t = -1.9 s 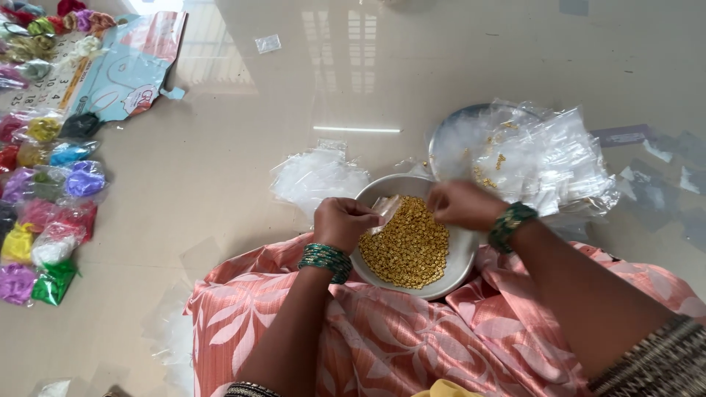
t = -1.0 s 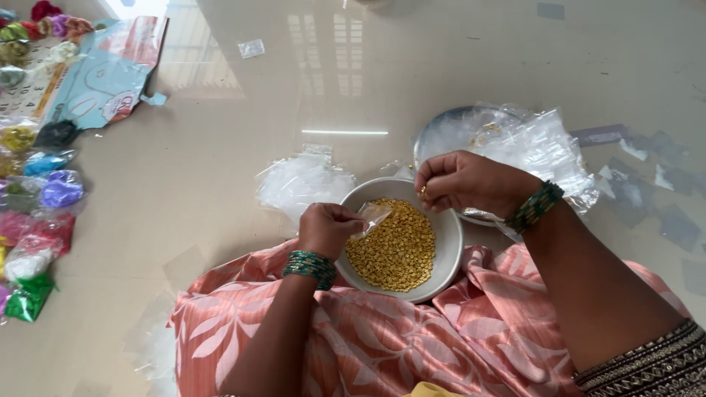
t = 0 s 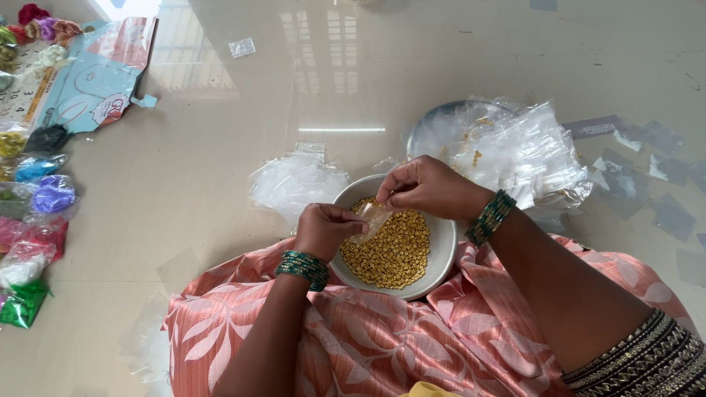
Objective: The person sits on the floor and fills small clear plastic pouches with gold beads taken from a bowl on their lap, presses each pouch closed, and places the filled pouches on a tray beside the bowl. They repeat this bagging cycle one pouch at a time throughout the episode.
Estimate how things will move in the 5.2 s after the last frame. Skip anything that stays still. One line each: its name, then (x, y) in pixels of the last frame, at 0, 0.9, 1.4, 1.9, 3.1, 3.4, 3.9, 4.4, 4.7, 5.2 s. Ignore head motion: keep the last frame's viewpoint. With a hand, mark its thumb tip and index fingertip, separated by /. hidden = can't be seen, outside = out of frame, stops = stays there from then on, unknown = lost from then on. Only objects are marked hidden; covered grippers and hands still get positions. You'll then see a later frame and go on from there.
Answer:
small clear plastic pouch: (373, 219) (372, 217) (374, 219) (374, 217) (372, 213) (374, 207) (374, 209) (473, 162) hidden hidden
pinch of gold beads: hidden (385, 200) (378, 207) (377, 210) (378, 222) (380, 214) (381, 220) hidden hidden hidden
left hand: (364, 228)/(360, 222) (359, 227)/(357, 220) (362, 229)/(358, 223) (361, 226)/(358, 221) (357, 206)/(358, 215) (357, 213)/(357, 216) (359, 221)/(357, 227) (353, 222)/(353, 223) (350, 221)/(351, 222) (341, 214)/(343, 215)
right hand: (390, 205)/(384, 205) (387, 198)/(379, 196) (387, 204)/(378, 199) (383, 203)/(376, 194) (379, 195)/(373, 186) (381, 188)/(378, 180) (375, 189)/(378, 183) (476, 141)/(468, 137) (492, 148)/(499, 138) (448, 161)/(445, 149)

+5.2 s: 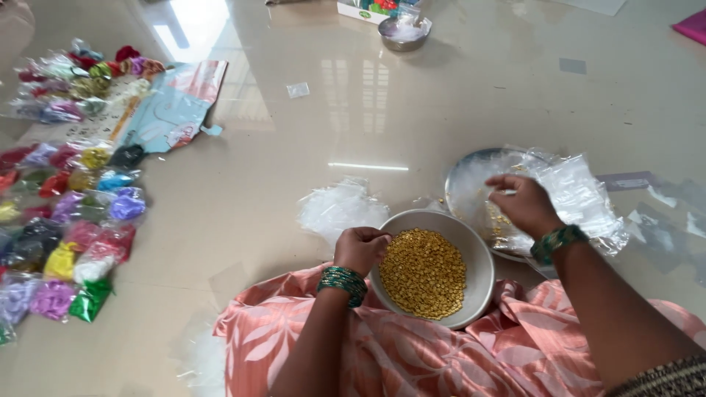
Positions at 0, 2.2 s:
left hand: (388, 237)/(390, 238) (334, 244)/(332, 244)

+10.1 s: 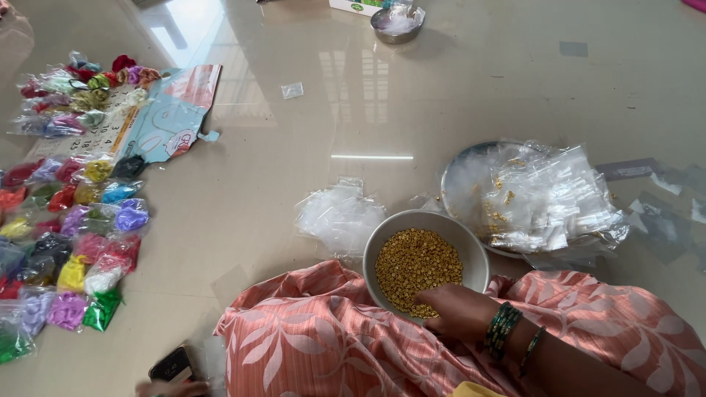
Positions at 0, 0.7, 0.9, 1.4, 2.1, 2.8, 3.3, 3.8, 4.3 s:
black smartphone: (173, 369) (186, 355) stops
pinch of gold beads: hidden hidden hidden hidden hidden (430, 257) (436, 245) (435, 237) (434, 227)
left hand: (174, 379)/(137, 359) (332, 241)/(339, 232) (341, 246)/(339, 242) (377, 237)/(379, 236) (379, 246)/(378, 251) (384, 239)/(382, 254) (389, 255)/(388, 221) (390, 242)/(384, 240) (389, 250)/(378, 253)
right hand: (429, 324)/(416, 303) (427, 322)/(412, 302) (425, 318)/(411, 301) (429, 277)/(420, 258) (425, 272)/(424, 268) (408, 231)/(413, 256) (416, 228)/(422, 242) (415, 242)/(424, 259) (435, 224)/(424, 227)

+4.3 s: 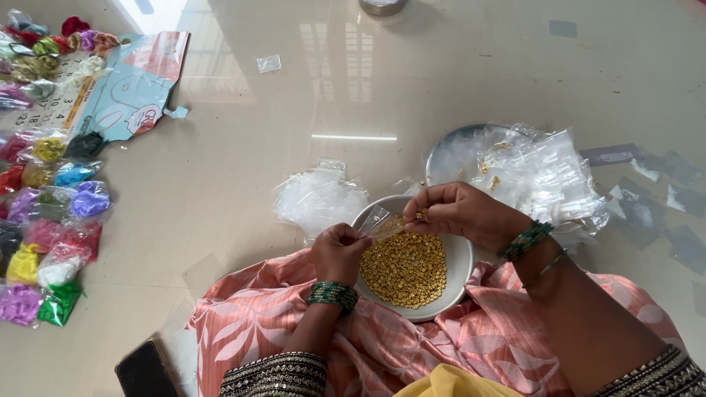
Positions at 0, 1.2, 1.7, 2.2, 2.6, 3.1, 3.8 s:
small clear plastic pouch: (382, 224) (388, 232) (388, 234) (393, 238) (396, 242) (396, 250) (402, 249)
pinch of gold beads: (419, 216) (415, 220) (410, 229) (403, 234) (398, 236) (398, 244) (401, 254)
left hand: (372, 238)/(361, 242) (378, 242)/(372, 241) (381, 244)/(377, 242) (384, 248)/(381, 245) (386, 246)/(386, 243) (381, 233)/(388, 237) (387, 243)/(388, 242)
right hand: (421, 213)/(409, 216) (419, 219)/(407, 218) (413, 221)/(401, 228) (411, 229)/(399, 230) (409, 231)/(399, 231) (405, 229)/(394, 227) (405, 223)/(401, 226)

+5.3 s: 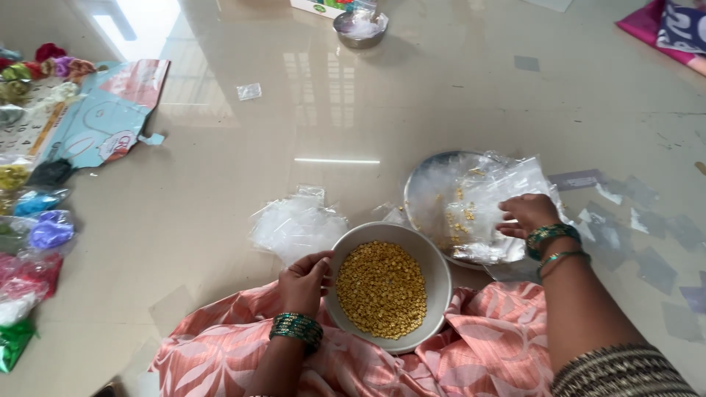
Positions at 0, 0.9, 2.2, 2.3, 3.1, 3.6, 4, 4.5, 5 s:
small clear plastic pouch: hidden hidden (276, 216) (275, 212) (350, 253) (349, 250) (353, 243) (354, 244) (344, 248)
left hand: (326, 259)/(332, 254) (316, 257)/(311, 250) (286, 232)/(281, 233) (270, 228)/(277, 223) (334, 238)/(335, 233) (344, 251)/(342, 261) (326, 245)/(334, 241) (341, 254)/(335, 253) (332, 250)/(325, 255)
right hand: (499, 205)/(503, 205) (450, 204)/(451, 201) (436, 222)/(436, 213) (431, 225)/(433, 216) (366, 250)/(354, 237) (367, 238)/(356, 224) (377, 232)/(364, 222) (369, 295)/(377, 279) (392, 231)/(385, 243)

